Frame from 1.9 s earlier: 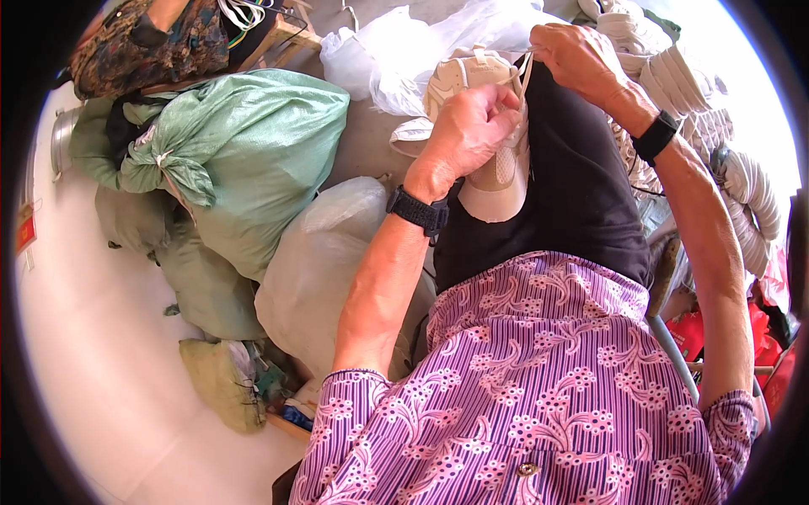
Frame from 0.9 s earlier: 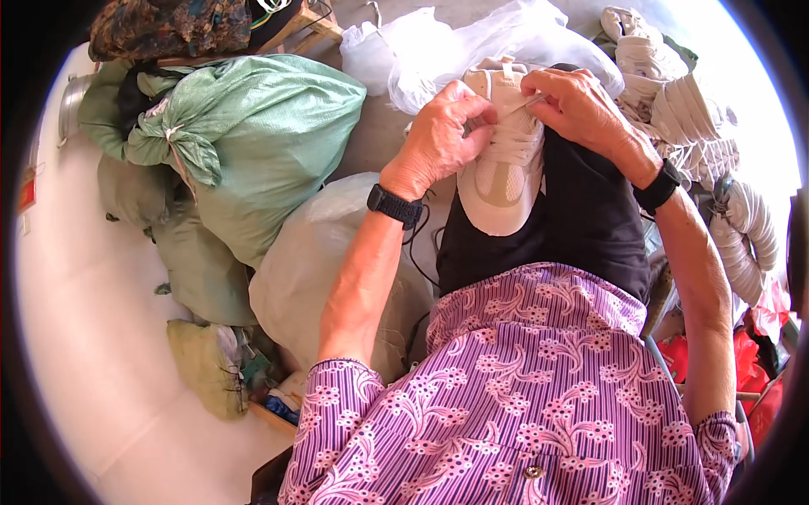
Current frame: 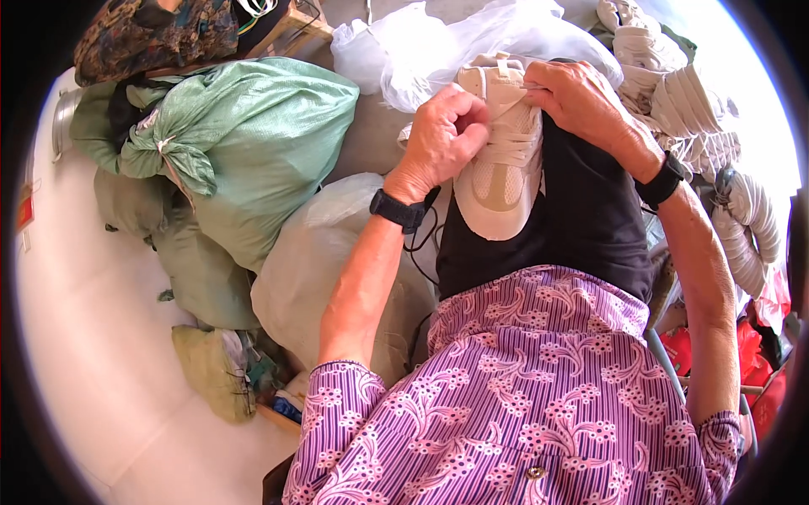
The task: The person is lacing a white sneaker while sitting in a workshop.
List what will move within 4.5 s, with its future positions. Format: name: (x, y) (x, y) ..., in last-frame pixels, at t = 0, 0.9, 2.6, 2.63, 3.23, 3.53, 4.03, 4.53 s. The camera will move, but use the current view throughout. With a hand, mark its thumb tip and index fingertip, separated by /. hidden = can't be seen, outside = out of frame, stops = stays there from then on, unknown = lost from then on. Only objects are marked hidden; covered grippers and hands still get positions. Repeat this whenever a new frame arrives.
white shoelace: (508, 111) (553, 117) (510, 123) (510, 122) (508, 126) (487, 118) (470, 133) (397, 187)
left hand: (483, 122)/(481, 120) (552, 111)/(548, 99) (372, 93)/(374, 76) (415, 94)/(421, 76) (482, 107)/(464, 107) (419, 81)/(422, 114) (416, 112)/(437, 145) (277, 112)/(286, 115)
right hand: (532, 91)/(535, 85) (580, 133)/(584, 133) (592, 124)/(588, 114) (581, 122)/(576, 113) (552, 121)/(552, 120) (535, 115)/(529, 103) (441, 155)/(450, 163) (468, 221)/(479, 222)

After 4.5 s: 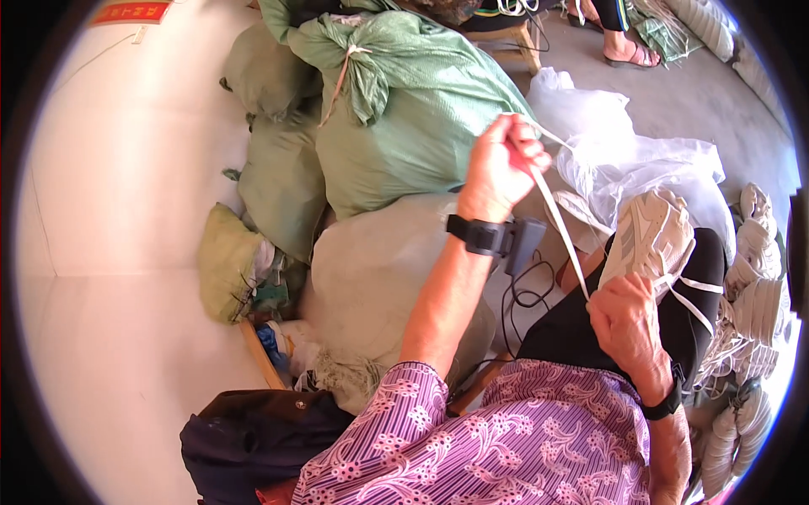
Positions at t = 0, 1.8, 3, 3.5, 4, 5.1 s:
white shoelace: (569, 246) (643, 250) (644, 258) (642, 237) (640, 238) (660, 244)
left hand: (506, 112)/(516, 122) (637, 227)/(630, 222) (641, 230)/(637, 231) (527, 116)/(542, 119) (640, 193)/(638, 183) (638, 236)/(641, 229)
right hand: (595, 306)/(602, 311) (665, 240)/(659, 233) (656, 235)/(653, 231) (702, 239)/(703, 217) (695, 228)/(695, 221) (680, 249)/(680, 237)

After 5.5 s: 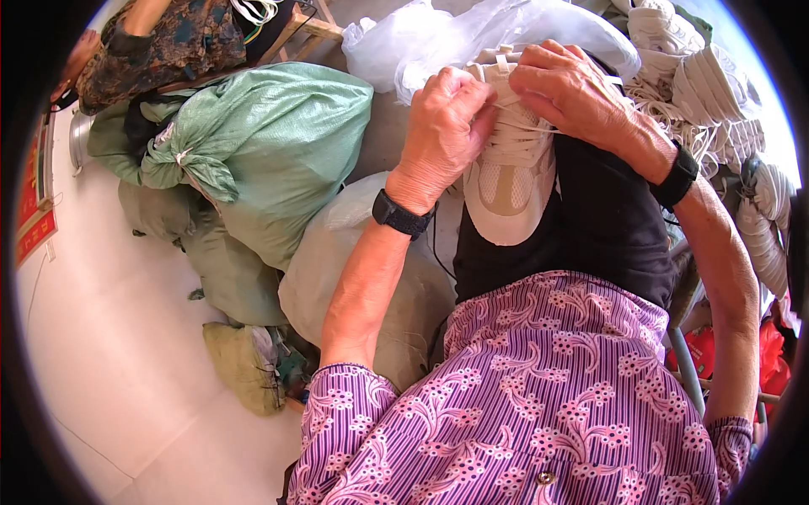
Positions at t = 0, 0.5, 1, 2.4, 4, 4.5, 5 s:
white shoelace: (513, 120) (520, 122) (520, 112) (541, 96) (570, 91) (540, 123) (516, 126)
left hand: (481, 109)/(489, 99) (490, 94)/(484, 84) (488, 94)/(474, 65) (532, 116)/(532, 120) (548, 103)/(543, 109) (502, 75)/(492, 75) (499, 72)/(494, 69)
right hand: (529, 99)/(523, 86) (561, 64)/(556, 56) (555, 124)/(563, 116) (558, 127)/(557, 123) unknown

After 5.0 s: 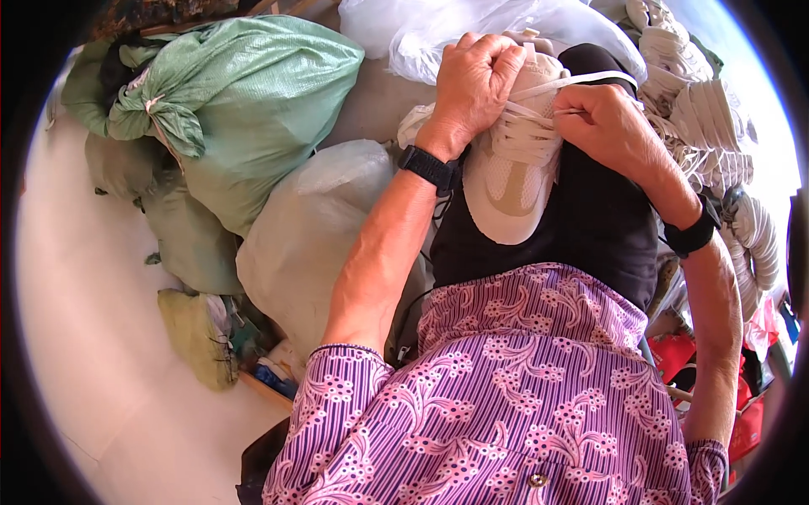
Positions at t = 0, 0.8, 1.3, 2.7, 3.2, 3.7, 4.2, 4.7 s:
white sneaker: (516, 143) (519, 141) (524, 143) stops
white shoelace: (531, 111) (558, 112) (568, 113) (546, 115) (536, 110) (546, 116) (555, 121) (556, 96)
left hand: (522, 54)/(515, 50) (550, 90)/(542, 82) (563, 122)/(554, 128) (547, 75)/(547, 49) (525, 60)/(528, 44) (530, 92)/(527, 82) (541, 96)/(535, 91) (545, 83)/(533, 75)
right hand: (567, 116)/(574, 119) (573, 129)/(579, 121) (576, 139)/(585, 135) (573, 103)/(574, 101) (548, 101)/(553, 100) (557, 99)/(560, 94) (559, 98)/(561, 92) outside

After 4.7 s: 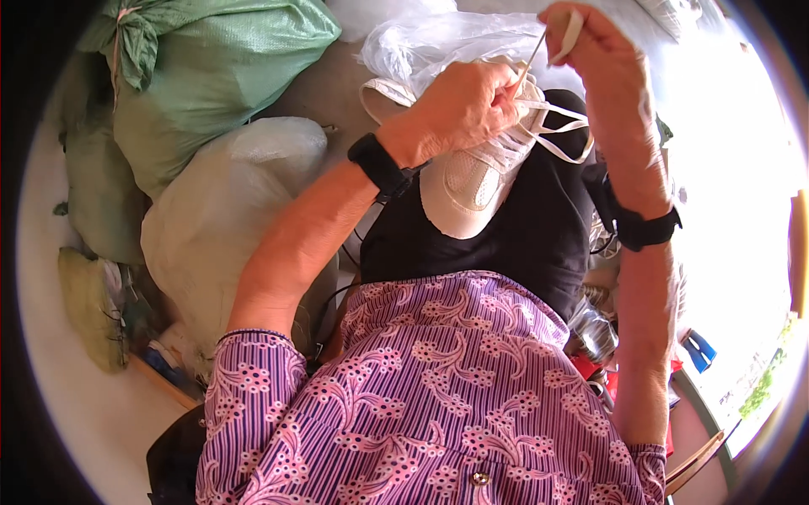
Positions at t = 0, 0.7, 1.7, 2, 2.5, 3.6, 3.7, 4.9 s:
white shoelace: (528, 116) (543, 124) (526, 107) (526, 105) (495, 104) (482, 105) (485, 105) (507, 109)
left hand: (518, 104)/(508, 95) (528, 134)/(523, 131) (516, 81)/(507, 73) (529, 94)/(519, 87) (490, 33)/(503, 45) outside outside (486, 75)/(481, 68)
right hand: (557, 23)/(542, 11) outside (643, 17)/(635, 16) outside (516, 112)/(517, 100) (535, 117)/(540, 101) (539, 120)/(543, 104) (571, 95)/(566, 89)

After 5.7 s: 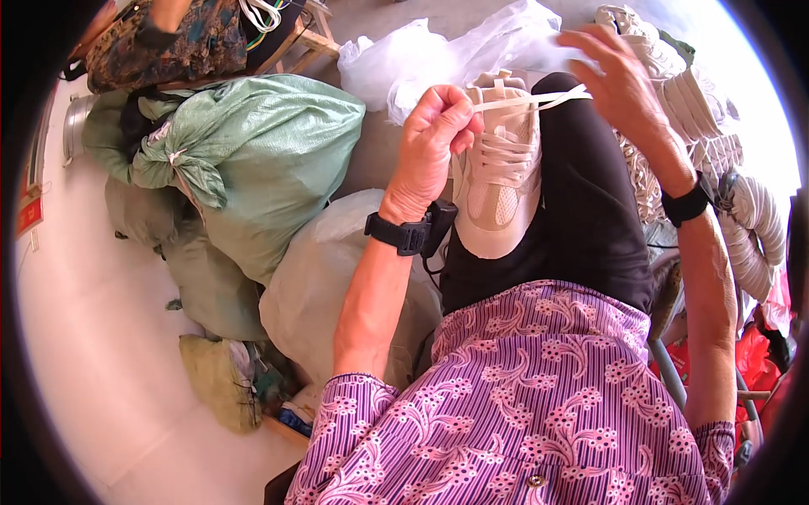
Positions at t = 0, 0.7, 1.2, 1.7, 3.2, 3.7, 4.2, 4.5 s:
white shoelace: (503, 109) (498, 143) (494, 137) (499, 137) (511, 144) (507, 140) stops
left hand: (468, 102)/(472, 99) (427, 123)/(417, 111) (450, 128)/(450, 114) (482, 131)/(479, 124) (501, 130)/(497, 126) (501, 133)/(494, 127) (500, 123)/(490, 118) (497, 121)/(488, 118)
right hand: (579, 64)/(563, 40) (571, 140)/(575, 140) (546, 139)/(549, 135) (508, 114)/(500, 107) (527, 127)/(527, 123) (523, 133)/(526, 129) (520, 131)/(523, 127) (523, 128)/(522, 121)

